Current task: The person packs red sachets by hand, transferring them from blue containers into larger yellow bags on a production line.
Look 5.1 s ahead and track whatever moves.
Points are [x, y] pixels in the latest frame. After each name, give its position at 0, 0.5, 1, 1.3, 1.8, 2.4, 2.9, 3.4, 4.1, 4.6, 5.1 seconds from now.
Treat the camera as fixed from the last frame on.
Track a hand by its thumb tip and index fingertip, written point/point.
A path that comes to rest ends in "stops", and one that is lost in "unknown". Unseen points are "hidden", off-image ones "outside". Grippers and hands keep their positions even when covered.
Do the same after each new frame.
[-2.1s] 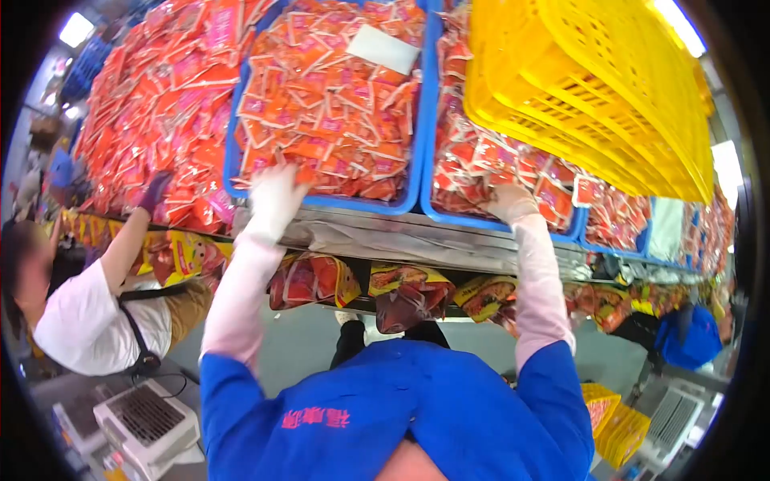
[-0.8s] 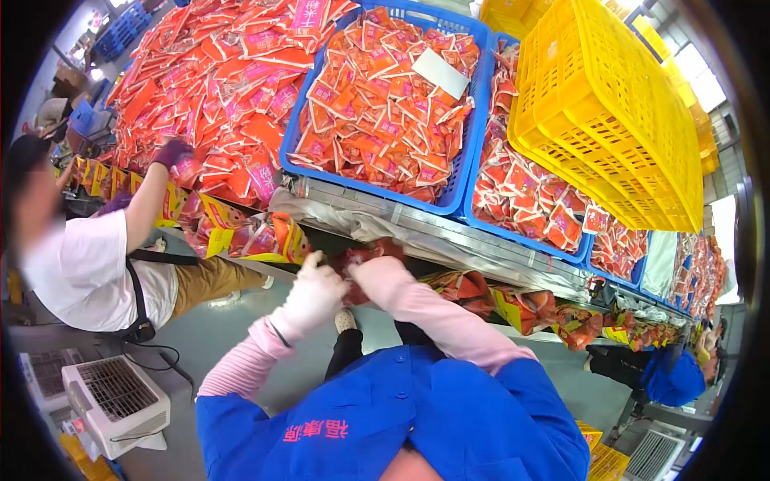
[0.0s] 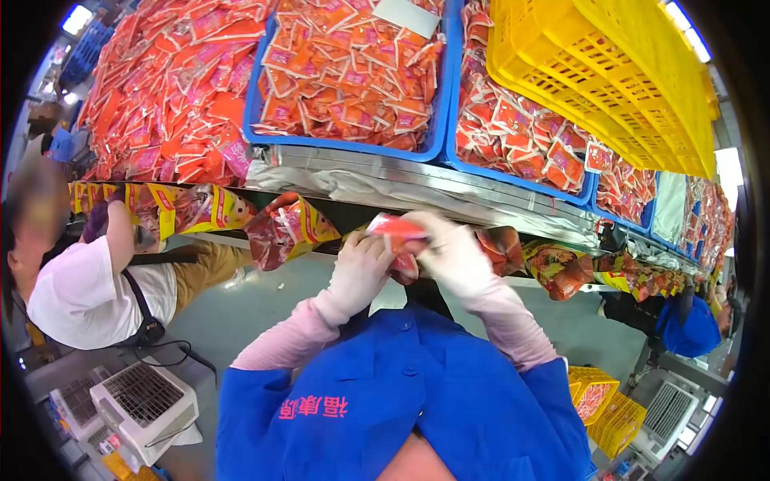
red sachet with white edges: hidden hidden hidden [506, 142] [334, 233] hidden hidden hidden hidden hidden hidden
yellow printed bag: [399, 259] [355, 241] [332, 236] hidden hidden hidden hidden hidden hidden hidden hidden
yellow printed bag: hidden hidden [403, 244] [403, 244] [352, 241] [337, 228] [337, 228] hidden hidden hidden hidden
yellow printed bag: hidden hidden hidden hidden hidden [435, 250] [435, 250] [364, 233] [348, 233] hidden hidden
yellow printed bag: hidden hidden hidden hidden hidden hidden hidden [495, 240] [495, 240] [495, 240] [394, 224]
left hand: [385, 266]/[390, 257] [345, 259]/[344, 254] [347, 120]/[343, 121] [366, 117]/[359, 114] [338, 244]/[336, 236] [355, 122]/[343, 122] [367, 232]/[376, 225] [348, 271]/[348, 271] [391, 90]/[382, 78] [385, 163]/[393, 141] [374, 262]/[372, 251]
right hand: [416, 243]/[411, 221] [367, 251]/[363, 242] [511, 136]/[510, 124] [508, 155]/[511, 140] [370, 245]/[355, 225] [518, 140]/[520, 140] [517, 161]/[523, 167] [355, 260]/[357, 256] [524, 148]/[527, 132] [504, 144]/[496, 131] [387, 243]/[394, 245]

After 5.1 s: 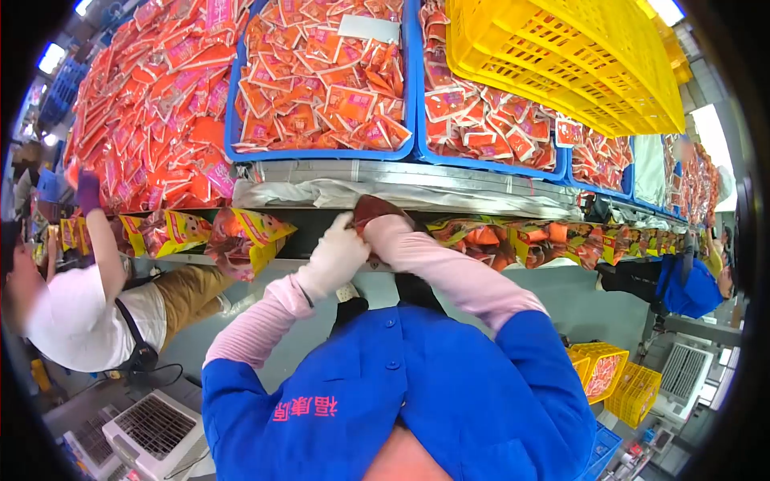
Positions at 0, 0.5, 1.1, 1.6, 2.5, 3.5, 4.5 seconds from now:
yellow printed bag: [378, 222] [360, 233] [360, 233] hidden hidden hidden hidden
yellow printed bag: hidden [442, 239] [401, 236] [384, 231] [384, 231] hidden hidden
yellow printed bag: hidden hidden hidden [451, 231] [385, 230] [339, 228] hidden
yellow printed bag: hidden hidden hidden hidden hidden [424, 238] [360, 244]
left hand: [364, 260]/[360, 250] [374, 136]/[360, 127] [391, 258]/[393, 244] [377, 153]/[373, 145] [362, 264]/[361, 264] [407, 269]/[420, 257] [357, 113]/[344, 113]
right hand: [374, 242]/[381, 243] [454, 106]/[447, 94] [422, 245]/[419, 240] [431, 164]/[426, 160] [365, 253]/[367, 254] [450, 115]/[455, 113] [422, 143]/[424, 126]

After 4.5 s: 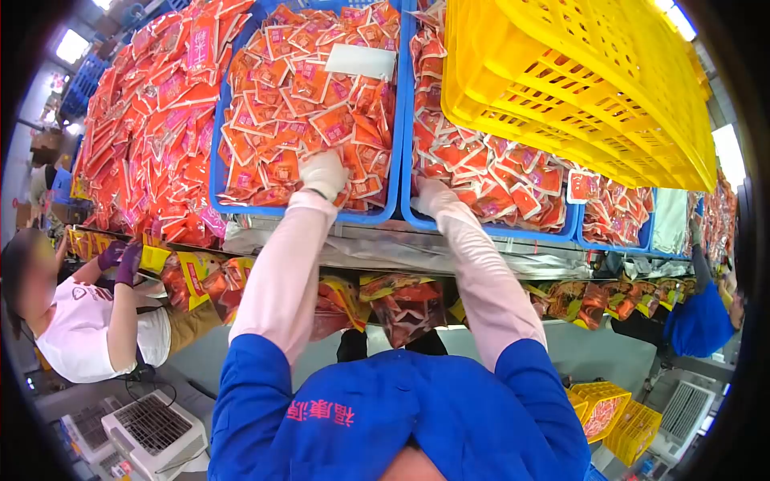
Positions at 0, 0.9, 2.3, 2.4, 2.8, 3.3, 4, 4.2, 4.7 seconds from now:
red sachet with white edges: hidden hidden hidden hidden hidden hidden [425, 216] [304, 315] hidden
yellow printed bag: [405, 307] [333, 296] [233, 292] [233, 292] hidden hidden hidden hidden hidden
yellow printed bag: hidden hidden [344, 305] [340, 305] [310, 291] [281, 304] [281, 304] hidden hidden
yellow printed bag: hidden hidden hidden hidden hidden [376, 308] [376, 308] [319, 311] [287, 299]
left hand: [340, 165]/[327, 164] [303, 327]/[299, 319] [309, 308]/[311, 293] [326, 319]/[327, 302] [291, 332]/[292, 330] [293, 234]/[289, 226] [305, 307]/[312, 299] [313, 327]/[312, 313] [283, 323]/[278, 322]
right hand: [412, 198]/[417, 176] [344, 319]/[346, 311] [457, 189]/[459, 184] [459, 185]/[459, 177] [324, 320]/[326, 319] [418, 205]/[414, 194] [428, 218]/[429, 215] [325, 305]/[328, 301] [310, 308]/[311, 309]

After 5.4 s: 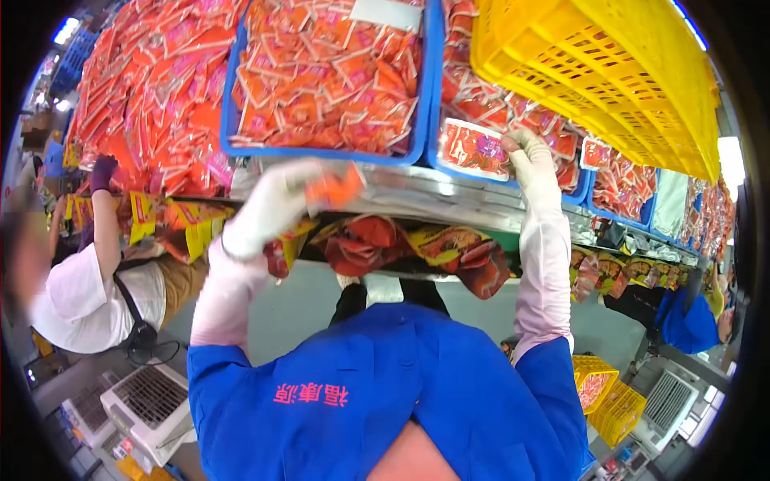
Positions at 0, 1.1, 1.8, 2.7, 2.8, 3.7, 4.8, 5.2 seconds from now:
red sachet with white edges: hidden hidden hidden hidden hidden hidden [439, 215] [354, 236]
yellow printed bag: hidden [388, 254] [344, 237] hidden hidden hidden hidden hidden
yellow printed bag: hidden hidden hidden [427, 258] [427, 258] [355, 246] [282, 244] hidden
yellow printed bag: hidden hidden hidden hidden hidden [461, 262] [396, 258] [354, 261]
left hand: [330, 188]/[342, 177] [325, 131]/[316, 126] [324, 274]/[324, 274] [390, 110]/[374, 101] [374, 109]/[369, 98] [335, 299]/[335, 293] [361, 285]/[367, 272] [333, 285]/[336, 282]
right hand: [498, 149]/[492, 146] [490, 152]/[494, 146] [338, 259]/[343, 257] [507, 143]/[508, 144] [511, 148]/[513, 150] [353, 266]/[354, 265] [445, 207]/[452, 193] [372, 243]/[367, 234]

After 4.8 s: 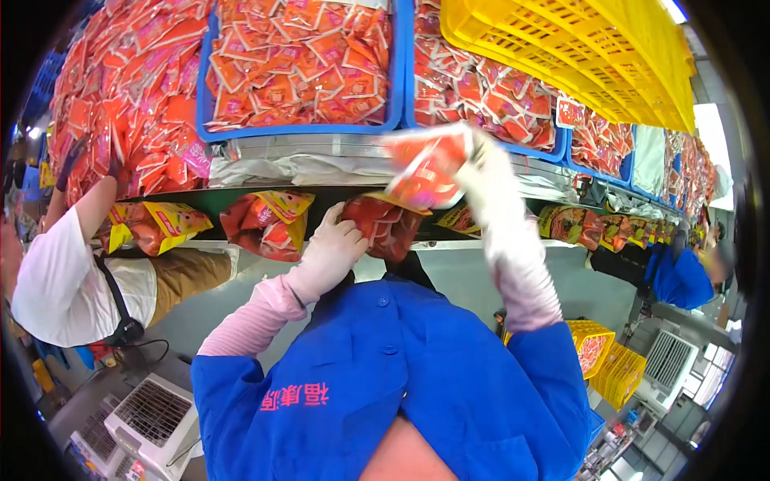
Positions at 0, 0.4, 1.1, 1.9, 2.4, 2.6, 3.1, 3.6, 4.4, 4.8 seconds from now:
red sachet with white edges: [427, 166] [342, 201] hidden hidden hidden hidden hidden hidden hidden hidden
red sachet with white edges: hidden hidden hidden hidden hidden hidden [480, 102] [397, 220] hidden hidden
red sachet with white edges: hidden hidden hidden hidden hidden hidden hidden hidden [470, 178] [464, 213]
yellow printed bag: [385, 225] [343, 230] [299, 221] [299, 221] hidden hidden hidden hidden hidden hidden
yellow printed bag: hidden hidden hidden [367, 217] [335, 220] [331, 215] [326, 203] hidden hidden hidden
yellow printed bag: hidden hidden hidden hidden hidden hidden [450, 207] [394, 216] [368, 207] [368, 207]
yellow printed bag: hidden hidden hidden hidden hidden hidden hidden hidden [463, 217] [433, 232]
left hand: [352, 256]/[356, 242] [323, 257]/[326, 254] [309, 158]/[301, 150] [354, 245]/[352, 234] [317, 243]/[313, 241] [316, 207]/[306, 203] [362, 121]/[369, 118] [378, 249]/[378, 242] [377, 95]/[364, 84] [418, 245]/[426, 236]
right hand: [433, 156]/[437, 145] [360, 206]/[355, 197] [359, 188]/[347, 182] [373, 232]/[368, 225] [338, 241]/[341, 238] [376, 198]/[369, 198] [485, 106]/[481, 99] [408, 228]/[411, 224] [475, 181]/[473, 170] [474, 226]/[476, 218]

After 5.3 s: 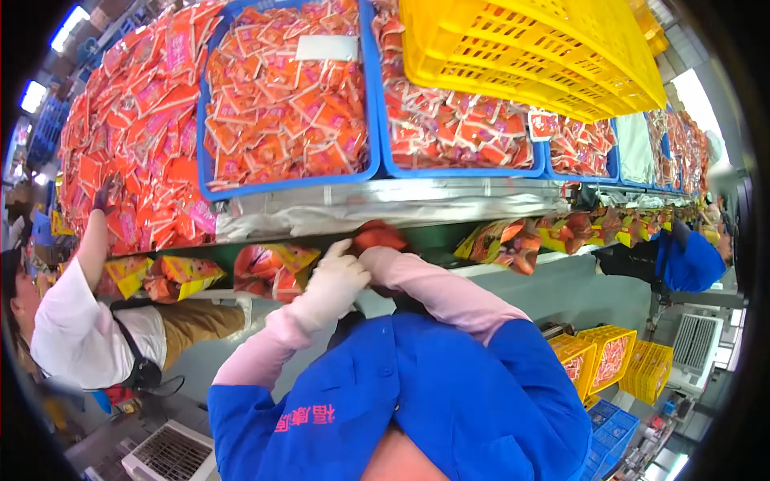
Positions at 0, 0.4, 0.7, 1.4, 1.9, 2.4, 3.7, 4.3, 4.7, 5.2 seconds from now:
orange-red sachet: hidden hidden hidden hidden hidden hidden hidden [397, 266] [355, 247] hidden
yellow printed bag: hidden [485, 228] [485, 228] [422, 255] [395, 243] [395, 243] hidden hidden hidden hidden
yellow printed bag: hidden hidden hidden hidden hidden hidden [452, 247] [415, 261] [383, 257] [370, 250]
yellow printed bag: hidden hidden hidden hidden hidden hidden hidden hidden [490, 232] [465, 244]
left hand: [362, 280]/[361, 278] [354, 138]/[345, 134] [350, 137]/[349, 128] [411, 282]/[409, 282] [361, 219]/[360, 216] [344, 168]/[346, 165] [338, 155]/[329, 156] [392, 266]/[398, 255] [349, 249]/[363, 235] [453, 270]/[467, 249]
right hand: [367, 277]/[365, 273] [467, 135]/[474, 128] [456, 135]/[455, 133] [420, 269]/[422, 267] [422, 165]/[419, 158] [401, 153]/[403, 148] [427, 152]/[428, 146] [423, 253]/[421, 243] [387, 272]/[384, 269] [494, 159]/[490, 145]

